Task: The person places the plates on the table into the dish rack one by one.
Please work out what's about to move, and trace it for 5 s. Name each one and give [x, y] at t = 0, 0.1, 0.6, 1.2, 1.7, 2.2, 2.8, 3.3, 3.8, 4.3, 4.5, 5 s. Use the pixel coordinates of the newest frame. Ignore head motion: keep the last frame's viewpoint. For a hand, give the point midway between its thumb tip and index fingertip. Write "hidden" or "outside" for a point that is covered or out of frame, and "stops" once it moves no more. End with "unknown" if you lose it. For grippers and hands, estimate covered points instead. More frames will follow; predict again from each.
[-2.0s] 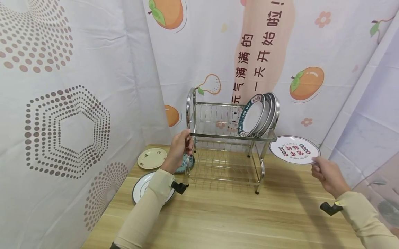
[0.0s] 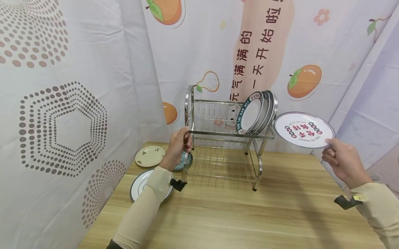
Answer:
white plate with red characters: [304, 130] [305, 129] [312, 124] [312, 117] [306, 111] [298, 110] [281, 110] [267, 110] [260, 108] [254, 109] [253, 109] [247, 106]
right hand: [326, 144] [327, 142] [334, 137] [337, 129] [331, 124] [321, 121] [312, 125] [294, 121] [280, 116] [275, 117] [272, 117] [264, 114]

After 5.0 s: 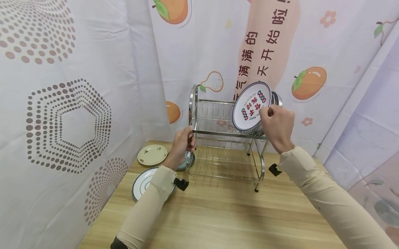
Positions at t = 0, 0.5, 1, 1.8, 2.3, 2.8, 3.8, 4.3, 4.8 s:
white plate with red characters: [252, 107] [248, 109] [245, 111] [246, 112] stops
left hand: [189, 133] [189, 134] [189, 133] [189, 133] [189, 133] [190, 133] [189, 134] [175, 143] [149, 166]
right hand: [269, 116] [261, 116] [254, 118] [255, 123] [255, 126] [266, 127] [278, 140] stops

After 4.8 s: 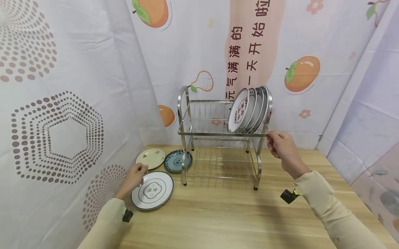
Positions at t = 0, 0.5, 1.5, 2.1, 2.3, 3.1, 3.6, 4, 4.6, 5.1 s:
blue-rimmed white plate with flower outline: [152, 190] [152, 190] [152, 190] [154, 188] [155, 188] [152, 182] [155, 178] [159, 176] [167, 175] [176, 176]
left hand: [143, 170] [132, 184] [129, 196] [132, 195] [132, 193] [129, 189] [131, 184] [135, 182] [145, 179] [152, 179]

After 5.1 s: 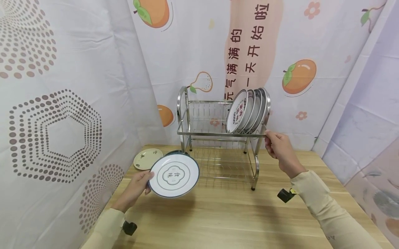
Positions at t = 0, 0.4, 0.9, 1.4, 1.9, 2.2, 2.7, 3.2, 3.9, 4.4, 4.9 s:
blue-rimmed white plate with flower outline: [174, 176] [181, 176] [188, 176] [197, 178] [202, 179] [205, 179] [207, 180] [210, 179] [219, 177] [223, 176] [226, 171]
left hand: [151, 179] [159, 178] [165, 179] [173, 178] [180, 178] [182, 178] [185, 179] [186, 180] [176, 149] [177, 134] [176, 134]
right hand: [266, 138] [267, 138] [266, 137] [267, 138] [255, 160] [237, 177] [229, 189] [230, 185] [241, 183] [245, 181] [249, 175]

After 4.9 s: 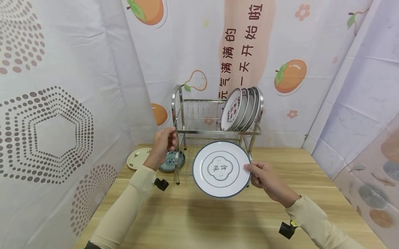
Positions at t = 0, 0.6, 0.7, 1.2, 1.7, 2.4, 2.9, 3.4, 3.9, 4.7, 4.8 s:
blue-rimmed white plate with flower outline: [221, 169] [225, 151] [227, 146] [230, 128] [232, 116] [233, 103] [231, 102] [228, 102] [226, 105] [223, 110] [222, 109]
right hand: [244, 172] [250, 153] [252, 150] [256, 133] [255, 122] [254, 109] [250, 107] [244, 105] [235, 108] [232, 111] [231, 112]

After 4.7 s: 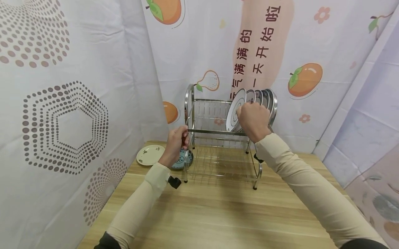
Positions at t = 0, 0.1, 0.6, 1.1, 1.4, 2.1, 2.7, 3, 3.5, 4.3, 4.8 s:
left hand: [184, 133] [184, 132] [184, 132] [184, 133] [184, 133] [184, 132] [184, 132] [184, 132] [181, 133] [158, 140] [146, 147]
right hand: [245, 112] [245, 113] [246, 114] [246, 118] [256, 120] [282, 130] [273, 137] stops

